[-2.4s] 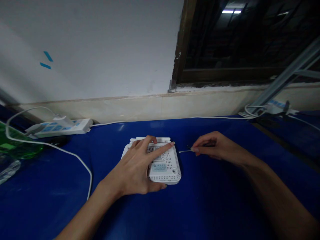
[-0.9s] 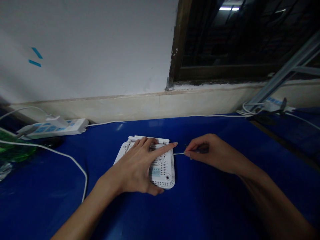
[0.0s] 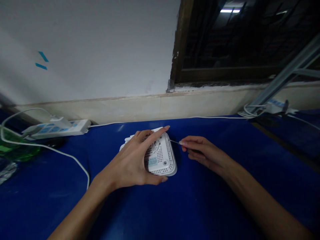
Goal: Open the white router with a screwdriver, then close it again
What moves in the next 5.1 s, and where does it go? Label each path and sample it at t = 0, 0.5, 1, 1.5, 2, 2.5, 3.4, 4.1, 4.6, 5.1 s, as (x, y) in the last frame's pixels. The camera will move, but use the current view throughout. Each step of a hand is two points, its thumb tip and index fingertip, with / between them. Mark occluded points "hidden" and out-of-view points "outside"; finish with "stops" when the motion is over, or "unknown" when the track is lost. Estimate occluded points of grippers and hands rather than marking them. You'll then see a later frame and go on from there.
white router body: (150, 155) (150, 154) (149, 156) (146, 151) (146, 146) (146, 145) (147, 143) (148, 149) (149, 150) (149, 153)
white vented router cover: (150, 153) (150, 154) (149, 154) (145, 150) (145, 145) (146, 143) (147, 141) (147, 145) (149, 146) (145, 138)
small screwdriver with red collar: (186, 146) (188, 145) (183, 145) (169, 165) (160, 159) (155, 158) hidden (177, 146) (179, 149) hidden
left hand: (164, 179)/(166, 127) (172, 175)/(173, 129) (141, 177)/(143, 139) (147, 178)/(139, 135) (148, 171)/(137, 133) (146, 167)/(134, 133) (144, 166)/(132, 131) (134, 170)/(131, 131) (138, 164)/(140, 125) (130, 145)/(126, 121)
right hand: (180, 144)/(179, 145) (182, 143)/(181, 143) (180, 148)/(177, 146) (163, 167)/(163, 170) (155, 162)/(152, 167) (153, 159)/(154, 167) (146, 162)/(143, 163) (170, 148)/(171, 141) (177, 145)/(174, 145) (168, 152)/(163, 131)

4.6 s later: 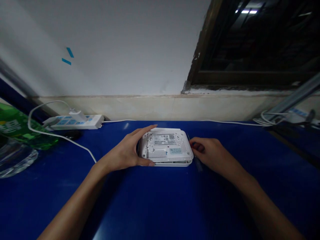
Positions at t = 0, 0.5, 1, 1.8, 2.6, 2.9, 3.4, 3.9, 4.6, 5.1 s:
white router body: (166, 150) (164, 154) (165, 153) (165, 150) (164, 151) (165, 153) (187, 163) stops
white vented router cover: (166, 147) (162, 138) (162, 137) (157, 130) (140, 124) (141, 134) (153, 142) (154, 149) (156, 148) (158, 149)
green circuit board: hidden (162, 156) (163, 153) (163, 150) (162, 149) (169, 154) (185, 159) stops
left hand: (154, 163)/(158, 125) (149, 143)/(144, 119) (138, 136)/(141, 133) (138, 134)/(139, 134) (128, 130)/(128, 126) (131, 126)/(130, 125) (146, 137)/(143, 130) (145, 134)/(149, 132) stops
right hand: (192, 148)/(188, 148) (184, 154)/(179, 132) (184, 143)/(180, 131) (186, 143)/(188, 123) (176, 136)/(174, 126) (173, 135)/(170, 128) (167, 137)/(166, 134) (165, 139)/(166, 140) (166, 141)/(167, 137) (170, 140)/(171, 141)

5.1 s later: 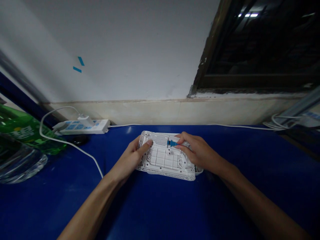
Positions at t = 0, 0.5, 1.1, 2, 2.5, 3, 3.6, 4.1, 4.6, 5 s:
white vented router cover: (166, 155) (166, 155) (166, 155) (166, 155) (163, 151) (165, 150) (164, 149) (164, 149) (156, 143) (158, 138)
left hand: (155, 140)/(157, 139) (155, 139)/(157, 138) (156, 139)/(157, 137) (155, 139)/(157, 138) (153, 138)/(154, 136) (155, 138)/(155, 134) (155, 137)/(154, 136) (154, 136)/(154, 133) (146, 133)/(145, 128) (145, 131)/(143, 125)
right hand: (178, 145)/(179, 146) (175, 146)/(172, 141) (176, 145)/(172, 143) (178, 145)/(178, 146) (178, 144)/(176, 140) (174, 143)/(176, 139) (175, 141)/(174, 142) (177, 144)/(175, 142) (192, 143)/(189, 141) (196, 152)/(200, 154)

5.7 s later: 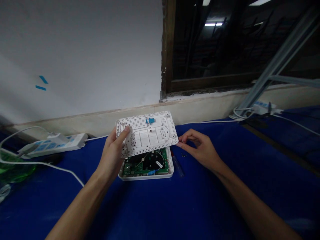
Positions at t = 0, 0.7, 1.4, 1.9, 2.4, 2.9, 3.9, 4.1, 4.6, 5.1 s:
white vented router cover: (146, 133) (180, 135) (195, 144) (207, 150) stops
small screwdriver with red collar: (174, 159) (174, 159) (174, 159) (174, 159) (174, 159) (174, 159) (172, 152) (174, 147) (177, 142) (167, 145)
left hand: (133, 127)/(133, 122) (171, 126)/(170, 123) (193, 138)/(195, 136) (177, 141)/(179, 136) (145, 185)/(148, 148) (143, 188)/(146, 148) (141, 190)/(143, 149) (141, 191)/(143, 149) (142, 191)/(144, 149) (139, 165)/(141, 143)
right hand: (176, 144)/(183, 143) (197, 123)/(195, 118) (197, 158)/(191, 127) (196, 154)/(189, 137) (178, 149)/(179, 151) (176, 151)/(177, 151) (176, 158)/(174, 149) (177, 158)/(174, 153) (176, 136)/(176, 136) (162, 142)/(166, 146)

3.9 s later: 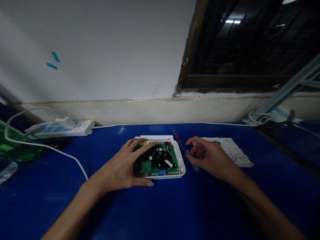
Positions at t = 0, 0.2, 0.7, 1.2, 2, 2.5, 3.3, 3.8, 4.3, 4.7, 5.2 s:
small screwdriver with red collar: (184, 149) (187, 145) (188, 140) (180, 142) (168, 148) (168, 149) (169, 156) (170, 160) (184, 143) (195, 158) (197, 166)
left hand: (151, 184)/(156, 143) (151, 186)/(155, 143) (152, 185)/(156, 143) (151, 159)/(154, 137) (144, 151)/(151, 146) (145, 152)/(151, 147) (153, 160)/(159, 153) (156, 161)/(160, 156) (156, 158)/(154, 138) (159, 183)/(160, 146) (159, 183)/(161, 148)
right hand: (188, 156)/(186, 147) (189, 157)/(186, 151) (187, 134)/(187, 134) (176, 138)/(178, 143) (177, 153)/(167, 141) (176, 153)/(172, 147) (168, 159)/(165, 155) (167, 164)/(162, 155) (179, 146)/(179, 139) (193, 160)/(189, 160) (191, 168)/(187, 171)

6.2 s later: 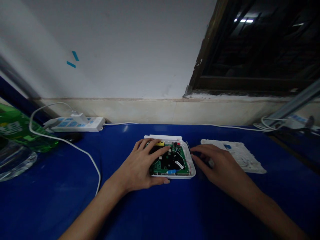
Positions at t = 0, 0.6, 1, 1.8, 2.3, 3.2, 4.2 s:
white router body: (167, 159) (167, 159) (167, 160) (168, 160) (167, 159) (172, 162) (173, 163)
small screwdriver with red collar: (201, 156) hidden hidden hidden hidden (205, 174) (205, 174)
green circuit board: (166, 159) (167, 159) (167, 161) (169, 161) (170, 161) (172, 162) (174, 164)
left hand: (169, 184)/(171, 148) (169, 184)/(170, 143) (169, 186)/(171, 142) (167, 186)/(174, 144) (170, 187)/(173, 143) stops
right hand: (193, 156)/(187, 151) (178, 147)/(176, 149) (179, 148)/(177, 150) (179, 148)/(178, 150) (181, 148)/(180, 150) (181, 148)/(183, 141) (177, 149)/(176, 146)

